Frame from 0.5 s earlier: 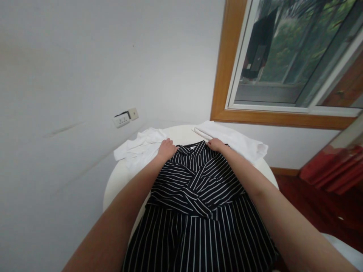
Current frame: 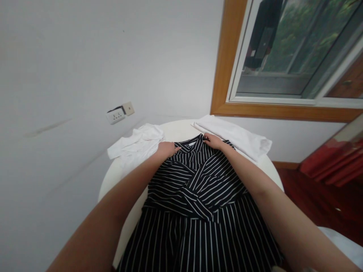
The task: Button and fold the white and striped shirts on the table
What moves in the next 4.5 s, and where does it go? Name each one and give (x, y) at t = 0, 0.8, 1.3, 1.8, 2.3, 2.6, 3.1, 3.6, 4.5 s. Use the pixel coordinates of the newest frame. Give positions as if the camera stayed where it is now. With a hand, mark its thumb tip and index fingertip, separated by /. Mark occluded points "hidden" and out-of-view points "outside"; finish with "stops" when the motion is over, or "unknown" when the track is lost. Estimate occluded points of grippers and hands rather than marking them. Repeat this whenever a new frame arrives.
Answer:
black and white striped shirt: (199, 212) (196, 194) (198, 218) (199, 222) (201, 225) (201, 226) (200, 220) (200, 218) (190, 172)
left hand: (181, 148)/(172, 148) (175, 117)/(172, 115) (164, 177)/(167, 177) (172, 201)/(170, 189) (174, 170)/(176, 166) (163, 212)/(177, 212) (149, 157)/(144, 158) (162, 173)/(156, 171) (156, 135)/(153, 131)
right hand: (204, 141)/(204, 139) (207, 115)/(206, 113) (221, 180)/(218, 180) (224, 200)/(211, 186) (227, 170)/(219, 170) (239, 197)/(225, 202) (227, 166)/(220, 164) (228, 162)/(225, 157) (223, 131)/(223, 129)

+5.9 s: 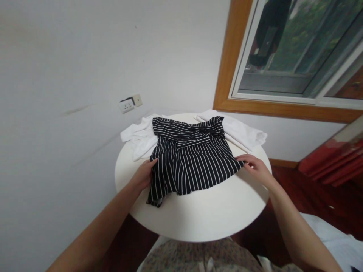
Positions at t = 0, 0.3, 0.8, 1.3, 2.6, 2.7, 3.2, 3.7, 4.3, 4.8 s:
black and white striped shirt: (192, 159) (193, 161) (190, 165) (190, 165) (191, 144) (191, 139) stops
left hand: (160, 158)/(162, 161) (157, 162)/(159, 157) (154, 168)/(148, 160) (159, 192)/(163, 181) (159, 125)/(164, 122) (160, 118)/(162, 116) (168, 137)/(177, 131) (172, 119)/(168, 122) (164, 125)/(157, 121) (163, 142)/(154, 142)
right hand: (244, 164)/(235, 161) (253, 166)/(249, 166) (252, 175)/(244, 175) (236, 160)/(239, 156) (236, 129)/(230, 128) (229, 121)/(224, 121) (216, 136)/(208, 129) (214, 119)/(215, 125) (223, 124)/(227, 125) (220, 137)/(224, 127)

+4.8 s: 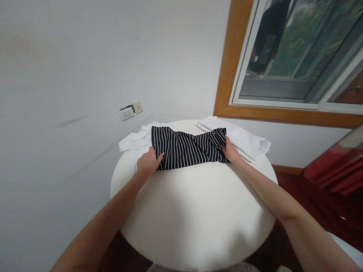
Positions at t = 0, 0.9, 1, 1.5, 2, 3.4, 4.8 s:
black and white striped shirt: (189, 149) (200, 189) (198, 190) (194, 180) (192, 183) (195, 187) (200, 190)
left hand: (163, 153)/(153, 152) (164, 181)/(160, 168) (186, 187)/(187, 174) (202, 218)/(213, 200) (203, 217)/(214, 212) (192, 228)/(185, 228) (161, 185)/(153, 187)
right hand: (222, 146)/(226, 136) (246, 174)/(249, 163) (238, 171)/(241, 162) (250, 160)/(251, 160) (259, 211)/(266, 222) (225, 202)/(220, 185) (242, 178)/(247, 181)

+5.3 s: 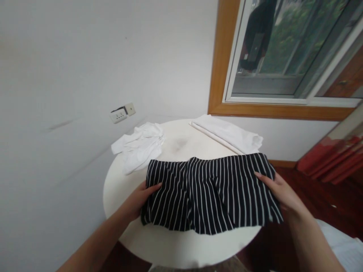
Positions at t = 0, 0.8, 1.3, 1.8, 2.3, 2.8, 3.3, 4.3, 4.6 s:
black and white striped shirt: (209, 193) (231, 119) (232, 129) (232, 133) stops
white shirt: (140, 145) (140, 145) (140, 145) (140, 145) (136, 145) (139, 143) (170, 156) (188, 158) (190, 156)
left hand: (162, 183)/(162, 180) (201, 102)/(195, 102) unknown
right hand: (255, 173)/(253, 168) (255, 126)/(257, 124) (245, 139)/(252, 136) (251, 145)/(261, 134) (207, 152)/(207, 143) (208, 156)/(205, 151) (208, 150)/(204, 153) unknown

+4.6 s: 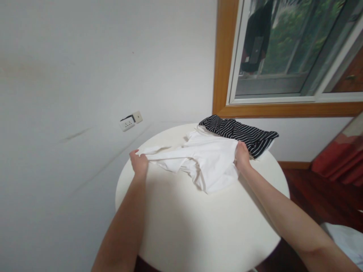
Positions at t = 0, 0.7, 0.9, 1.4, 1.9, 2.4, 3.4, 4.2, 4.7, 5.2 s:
white shirt: (199, 159) (194, 161) (192, 164) (187, 163) (182, 162) (189, 164) (182, 166) (183, 163) (182, 165) (178, 163)
left hand: (141, 155)/(137, 151) (184, 158)/(184, 156) (170, 147)/(169, 150) (161, 152)/(156, 154) (140, 150)/(138, 157) (188, 156)/(190, 152) (197, 160)/(194, 164) (173, 157)/(173, 149) (191, 166)/(181, 152) (176, 163)/(180, 154)
right hand: (238, 141)/(231, 144) (205, 182)/(191, 179) (211, 158)/(204, 159) (211, 153)/(213, 157) (240, 136)/(239, 139) (233, 139)/(232, 137) (209, 160)/(204, 156) (231, 156)/(230, 155) (206, 172)/(202, 167) (229, 145)/(223, 144)

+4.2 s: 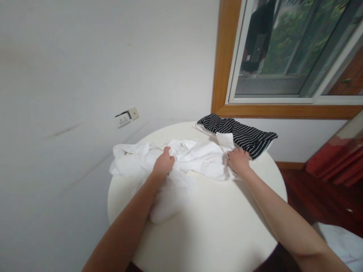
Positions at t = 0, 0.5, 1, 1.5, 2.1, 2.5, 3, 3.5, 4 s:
white shirt: (180, 163) (179, 165) (175, 163) (180, 157) (182, 151) (182, 147) (181, 146) (184, 149) (186, 158)
left hand: (170, 157)/(170, 149) (189, 166)/(179, 151) (173, 164)/(177, 154) (178, 155)/(178, 145) (194, 174)/(195, 162) (181, 159)/(184, 154) unknown
right hand: (230, 156)/(229, 156) (204, 173)/(199, 167) (229, 146)/(222, 145) (215, 161)/(208, 157) (207, 161)/(201, 150) (204, 153)/(200, 144) (199, 154)/(198, 146) (195, 146)/(194, 148) (201, 139)/(201, 139)

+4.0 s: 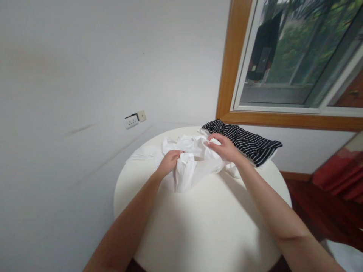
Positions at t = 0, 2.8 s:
left hand: (182, 154)/(186, 154) (171, 153)/(176, 152)
right hand: (208, 143)/(207, 143) (215, 176)/(209, 167)

